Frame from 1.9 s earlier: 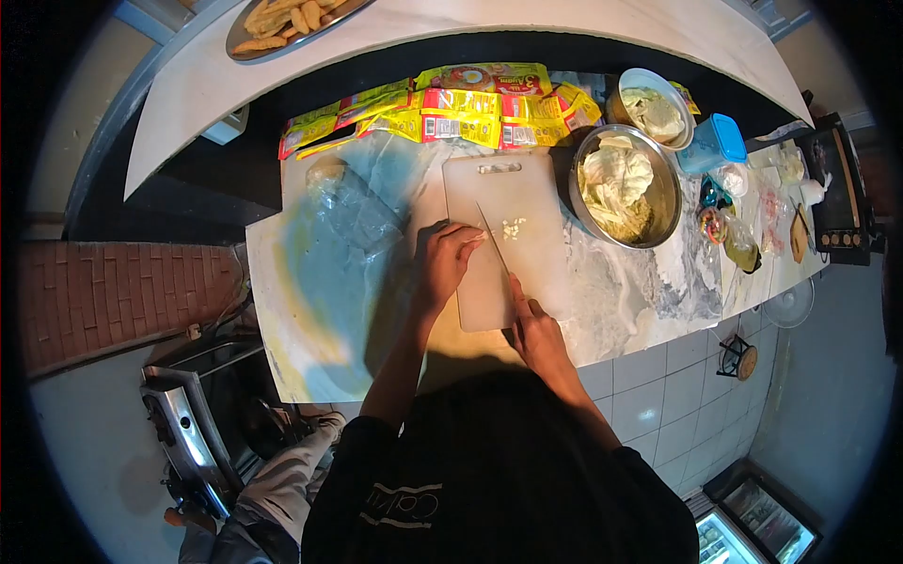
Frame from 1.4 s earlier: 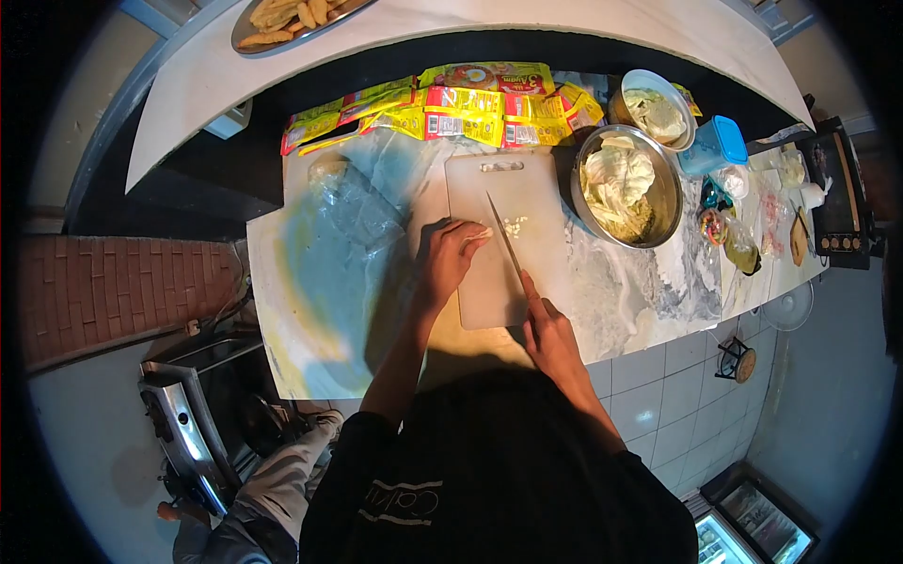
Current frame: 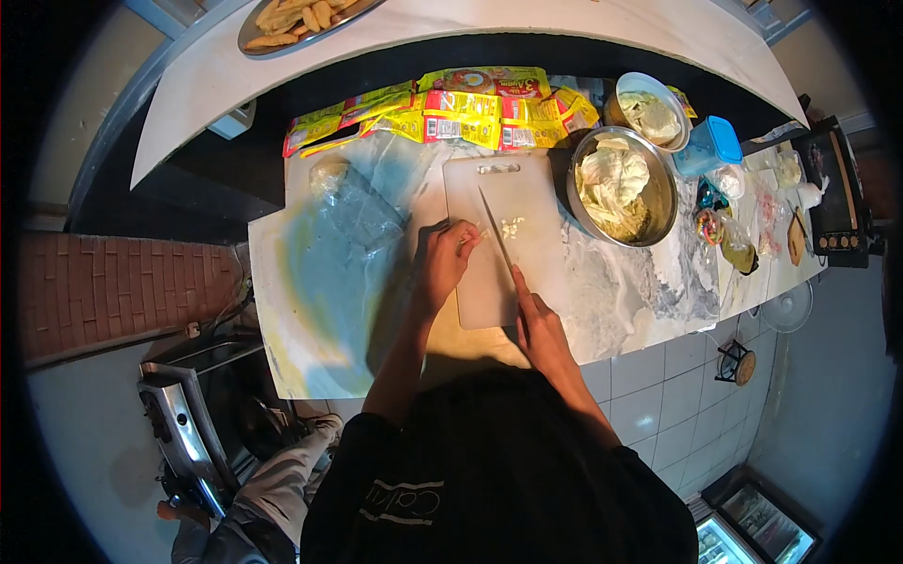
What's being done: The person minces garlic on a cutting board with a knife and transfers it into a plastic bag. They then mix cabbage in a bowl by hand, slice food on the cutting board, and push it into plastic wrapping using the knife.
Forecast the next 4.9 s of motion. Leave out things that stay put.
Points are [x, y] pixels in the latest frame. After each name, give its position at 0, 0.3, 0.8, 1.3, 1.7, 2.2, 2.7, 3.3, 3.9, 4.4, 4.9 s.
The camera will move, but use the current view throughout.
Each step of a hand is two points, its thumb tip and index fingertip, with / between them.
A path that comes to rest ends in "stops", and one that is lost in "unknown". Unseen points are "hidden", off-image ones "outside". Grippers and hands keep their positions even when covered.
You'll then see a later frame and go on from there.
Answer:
kitchen knife: [509, 262] [505, 267] [512, 271] [503, 269] [508, 275] [508, 270] [529, 258] [512, 270] stops
right hand: [525, 320]/[520, 267] [524, 323]/[517, 271] [526, 322]/[524, 270] [516, 318]/[513, 267] [519, 330]/[521, 279] [525, 321]/[520, 273] [540, 316]/[539, 262] [527, 324]/[523, 273] stops

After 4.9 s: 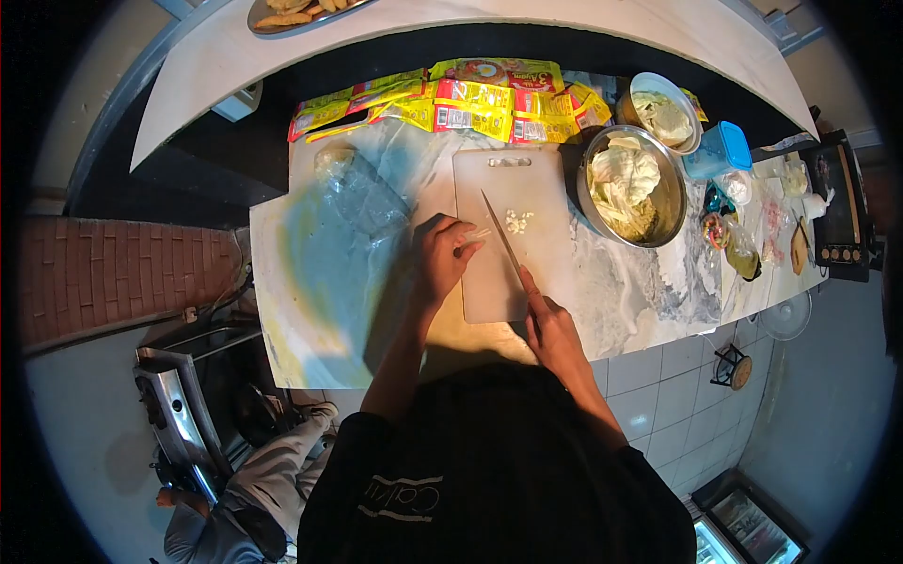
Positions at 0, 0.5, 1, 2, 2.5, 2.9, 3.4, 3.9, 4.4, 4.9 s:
kitchen knife: [516, 265] [507, 269] [511, 265] [511, 271] [554, 254] [557, 254] [538, 250] [542, 251] [546, 258] [506, 283]
clear plastic bag with chopped garlic: [361, 190] [361, 190] [361, 190] [361, 190] [361, 190] [361, 190] [361, 190] [364, 189] [388, 202] [387, 205]
left hand: [478, 244]/[474, 228] [470, 238]/[473, 233] [468, 243]/[468, 230] [459, 235]/[458, 228] [484, 235]/[484, 212] [481, 243]/[476, 216] [431, 243]/[422, 225] [405, 225]/[397, 224] [428, 229]/[429, 212] [430, 213]/[431, 202]
right hand: [534, 320]/[529, 269] [525, 321]/[519, 272] [525, 317]/[524, 266] [529, 321]/[523, 272] [561, 307]/[567, 257] [564, 302]/[576, 255] [553, 272]/[553, 238] [555, 271]/[556, 243] [562, 288]/[563, 280] [531, 308]/[535, 304]

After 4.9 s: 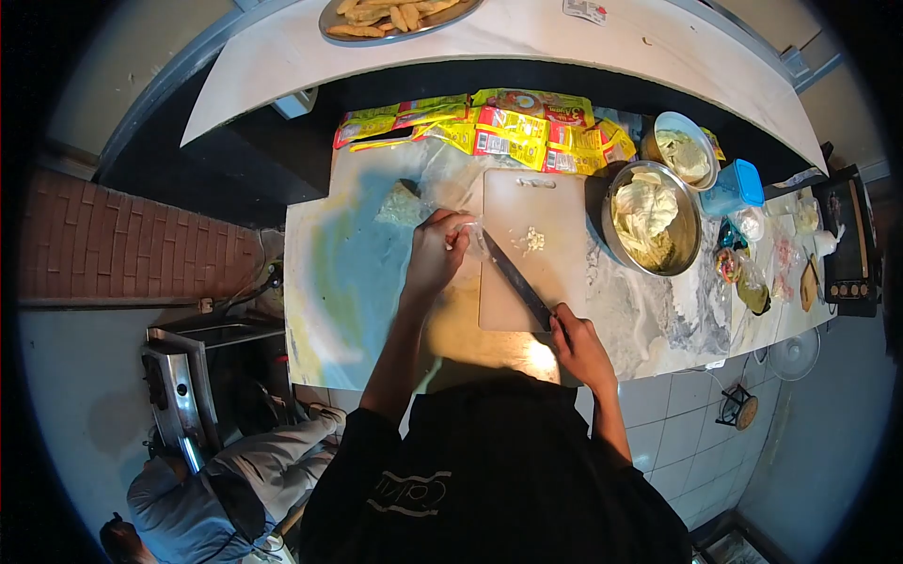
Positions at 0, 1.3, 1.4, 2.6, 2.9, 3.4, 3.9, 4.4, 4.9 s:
kitchen knife: [532, 299] [516, 288] [521, 287] [581, 290] [572, 294] [564, 288] [563, 281] [567, 291] [573, 293]
clear plastic bag with chopped garlic: [426, 217] [438, 231] [441, 231] [454, 226] [462, 232] [442, 229] [326, 147] [412, 211] [428, 216]
left hand: [468, 228]/[469, 217] [479, 285]/[486, 228] [475, 273]/[492, 232] [494, 258]/[500, 217] [515, 280]/[522, 242] [489, 244]/[493, 233] [262, 106]/[272, 107] [467, 220]/[474, 214] [503, 243]/[494, 227]
right hand: [553, 324]/[557, 320] [539, 293]/[540, 292] [545, 296]/[546, 293] [591, 317]/[594, 294] [581, 324]/[586, 297] [577, 319]/[578, 293] [573, 310]/[577, 284] [572, 326]/[580, 309] [572, 322]/[580, 310]

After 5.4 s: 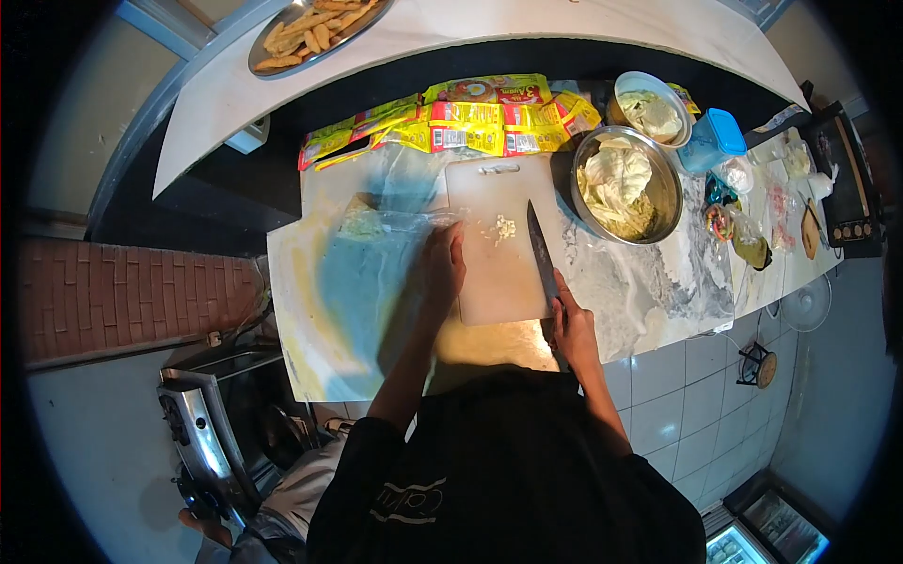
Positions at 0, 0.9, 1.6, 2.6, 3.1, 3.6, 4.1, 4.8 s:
kitchen knife: [546, 275] [521, 281] [516, 285] [527, 288] [502, 272] [495, 267] [506, 267] [492, 262]
clear plastic bag with chopped garlic: [395, 221] [407, 224] [406, 224] [406, 233] [408, 240] [399, 239] stops
pile of minced garlic: [504, 227] [492, 224] [487, 228] [491, 263] hidden hidden hidden hidden
left hand: [458, 236]/[459, 222] [470, 226]/[471, 212] [466, 223]/[470, 213] [475, 246]/[475, 238] [482, 261]/[481, 254] [466, 255]/[449, 246] [461, 273]/[452, 242] [420, 254]/[428, 220]
right hand: [557, 301]/[559, 269] [536, 303]/[529, 270] [530, 297]/[522, 271] [549, 295]/[529, 275] [528, 290]/[504, 265] [533, 286]/[510, 265] [545, 276]/[517, 261] [531, 264]/[509, 256]

